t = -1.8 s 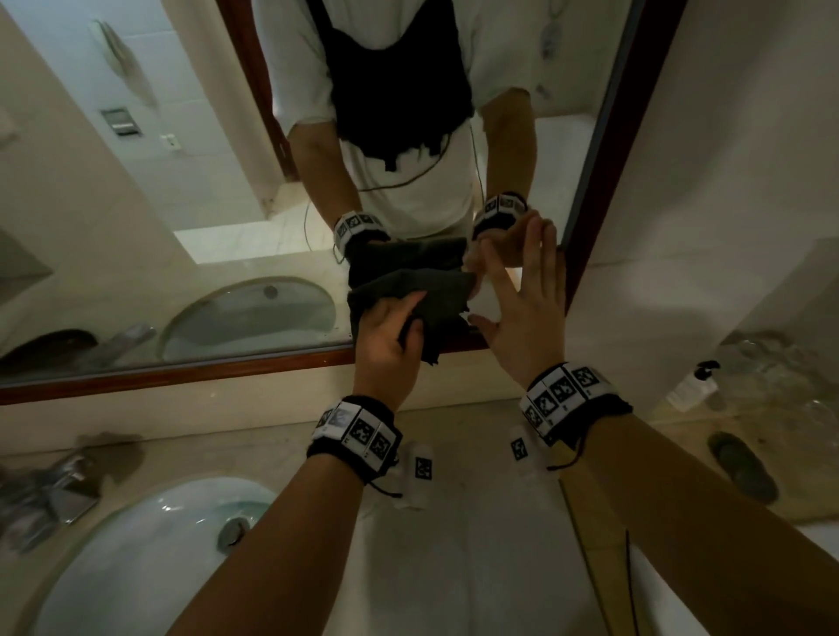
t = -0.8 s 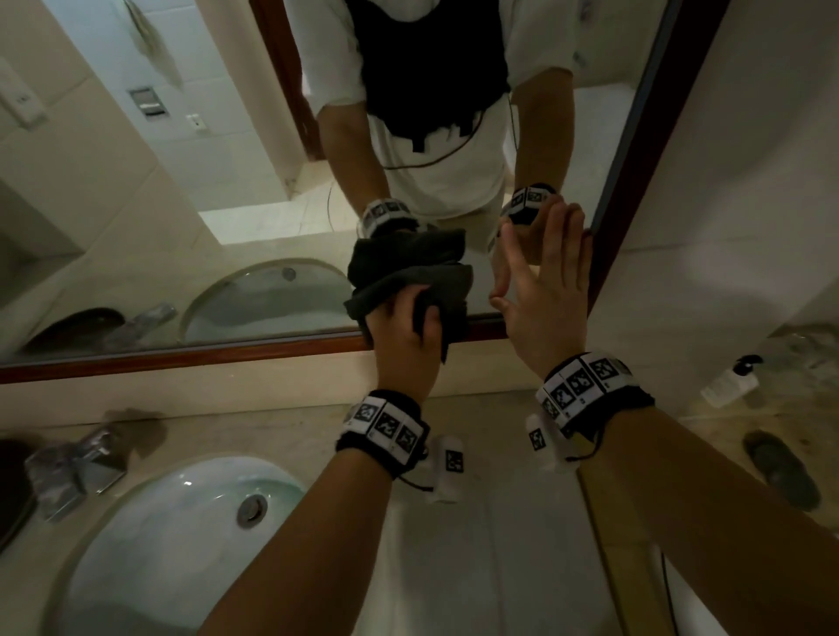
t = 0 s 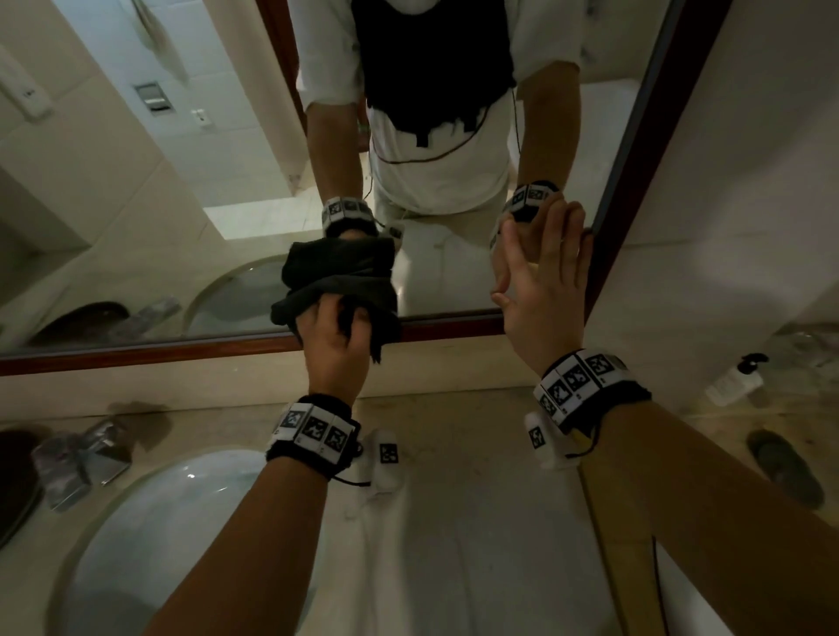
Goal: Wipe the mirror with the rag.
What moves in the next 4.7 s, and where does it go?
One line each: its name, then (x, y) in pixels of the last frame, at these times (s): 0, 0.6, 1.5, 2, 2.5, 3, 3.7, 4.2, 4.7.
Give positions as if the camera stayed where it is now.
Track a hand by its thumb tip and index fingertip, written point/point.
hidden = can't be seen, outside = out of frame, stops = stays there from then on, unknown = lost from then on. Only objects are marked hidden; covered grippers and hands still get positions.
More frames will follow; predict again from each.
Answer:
dark grey rag: (343, 300) (438, 294) (250, 300) (251, 293) (328, 297) (210, 310) (183, 315) (279, 298) (317, 292)
left hand: (363, 310)/(355, 292) (444, 319)/(442, 285) (264, 322)/(255, 297) (255, 312)/(236, 291) (330, 324)/(311, 291) (230, 325)/(198, 304) (198, 311)/(177, 303) (260, 291)/(255, 290) (318, 316)/(294, 286)
right hand: (497, 288)/(514, 217) (493, 280)/(517, 221) (392, 283)/(397, 206) (399, 281)/(403, 216) (400, 282)/(404, 220) (398, 283)/(405, 221) (399, 283)/(403, 224) stops

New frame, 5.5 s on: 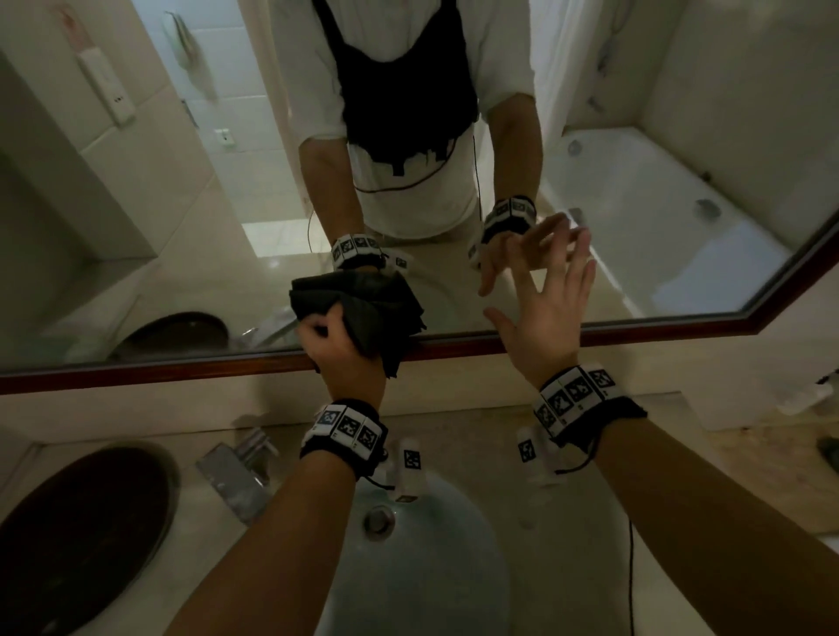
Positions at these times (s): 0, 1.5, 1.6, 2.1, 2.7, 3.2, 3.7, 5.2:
dark grey rag: (364, 317) (277, 325) (287, 323) (445, 309) (366, 318) (435, 308) (320, 323) (232, 324)
left hand: (370, 340)/(336, 306) (296, 349)/(247, 324) (300, 328)/(270, 320) (446, 322)/(429, 300) (386, 332)/(354, 295) (410, 293)/(406, 292) (298, 312)/(294, 315) (203, 311)/(203, 305)
right hand: (488, 304)/(515, 238) (483, 306)/(510, 244) (482, 306)/(510, 244) (496, 304)/(510, 253) (512, 320)/(516, 260) (512, 322)/(519, 260) (416, 316)/(423, 256) (434, 313)/(440, 256)

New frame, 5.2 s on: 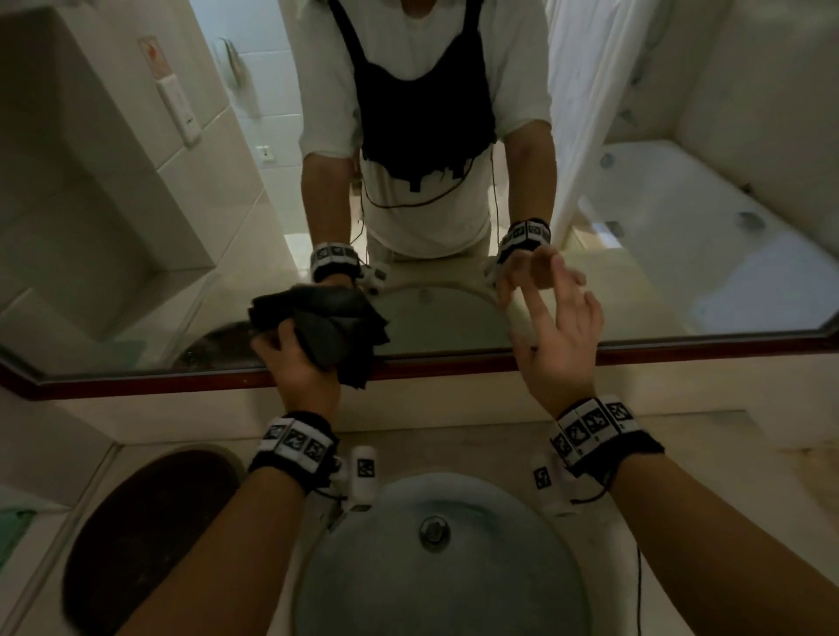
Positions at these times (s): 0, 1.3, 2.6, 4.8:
dark grey rag: (324, 334) (432, 297) (301, 334) (250, 349)
left hand: (300, 322)/(297, 315) (449, 301)/(403, 287) (305, 369)/(276, 324) (252, 374)/(216, 344)
right hand: (517, 327)/(531, 272) (571, 305)/(610, 249) unknown

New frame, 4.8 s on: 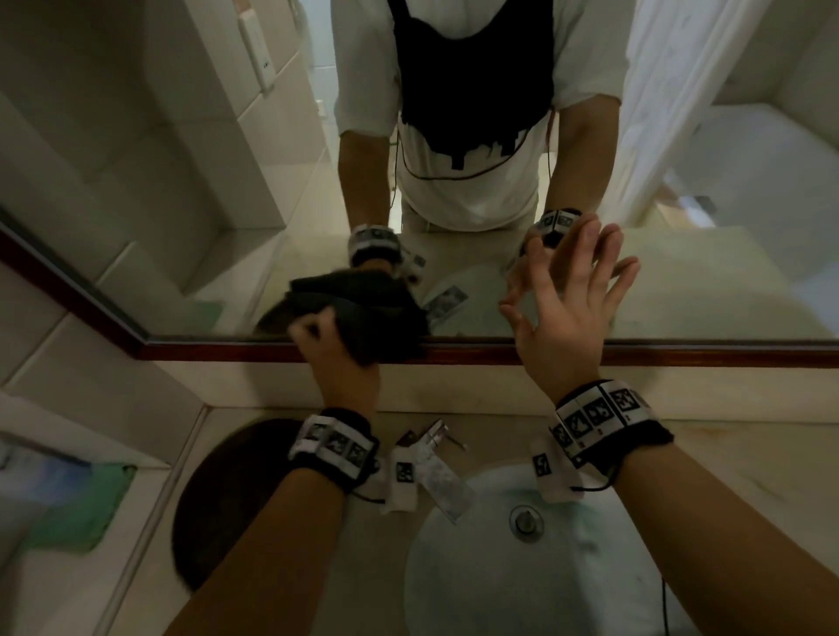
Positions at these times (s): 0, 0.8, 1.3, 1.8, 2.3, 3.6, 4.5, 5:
dark grey rag: (364, 321) (334, 320) (262, 318) (169, 318) (210, 318) (169, 322) (58, 217) (72, 215)
left hand: (366, 349)/(331, 314) (336, 344)/(317, 312) (265, 341)/(245, 312) (173, 325)/(151, 303) (220, 334)/(198, 312) (167, 316)/(143, 295) (71, 247)/(15, 200) (78, 239)/(26, 193)
right hand: (506, 297)/(543, 235) (504, 293)/(543, 236) (418, 295)/(439, 225) (396, 300)/(430, 224) (395, 298)/(429, 229) (395, 297)/(427, 235) (409, 241)/(415, 159) (403, 220)/(421, 88)

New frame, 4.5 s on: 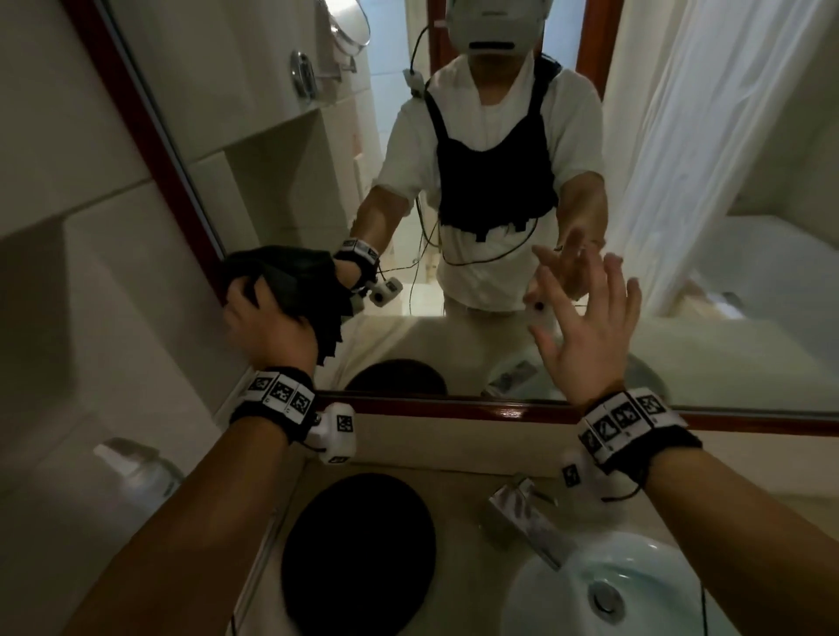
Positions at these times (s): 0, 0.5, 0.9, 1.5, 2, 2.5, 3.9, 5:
dark grey rag: (288, 296) (297, 295) (286, 293) (293, 303) (395, 318) (304, 338) (276, 257) (344, 289)
left hand: (292, 316)/(267, 285) (298, 311)/(274, 280) (302, 311)/(287, 276) (321, 322)/(304, 286) (410, 342)/(407, 307) (322, 357)/(298, 318) (304, 282)/(267, 227) (374, 312)/(352, 264)
right hand: (535, 318)/(550, 267) (530, 304)/(557, 227) (525, 300)/(558, 232) (522, 299)/(558, 236) (521, 300)/(556, 237) (520, 298)/(558, 238) (524, 304)/(555, 237) (524, 306)/(555, 240)

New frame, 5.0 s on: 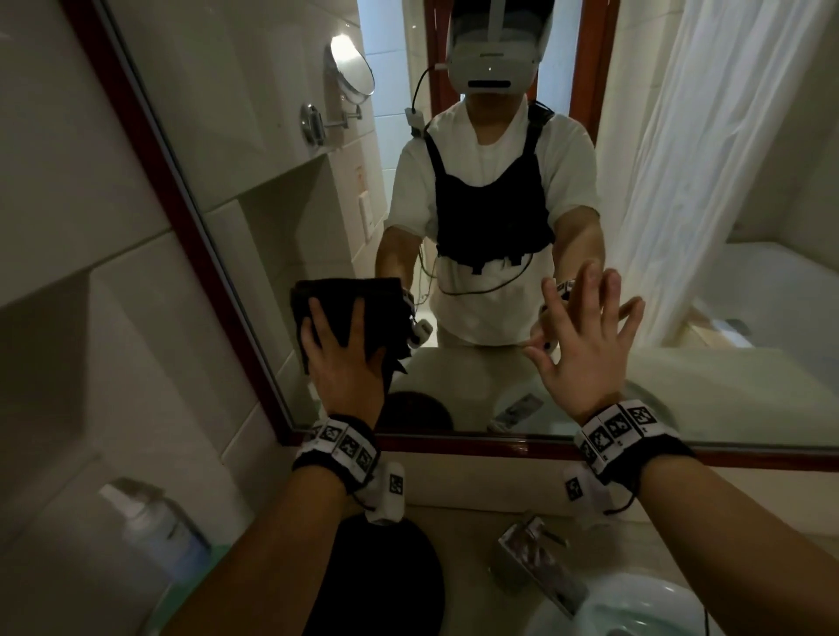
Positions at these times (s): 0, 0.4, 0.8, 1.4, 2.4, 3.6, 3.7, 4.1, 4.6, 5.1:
dark grey rag: (350, 328) (284, 281) (268, 267) (380, 236) (402, 207) (394, 164) (366, 157) (216, 164) (223, 152) (251, 87)
left hand: (378, 350)/(357, 305) (320, 301)/(289, 248) (301, 287)/(265, 231) (414, 271)/(404, 206) (435, 250)/(431, 178) (429, 208)/(429, 125) (404, 205)/(396, 118) (249, 187)/(199, 110) (263, 166)/(213, 81) (294, 116)/(258, 12)
right hand: (526, 343)/(553, 281) (532, 292)/(561, 225) (516, 248)/(553, 145) (516, 249)/(550, 148) (516, 246)/(551, 152) (516, 247)/(551, 154) (516, 246)/(552, 155) (515, 245)/(551, 156) (533, 207)/(556, 133) (511, 114)/outside

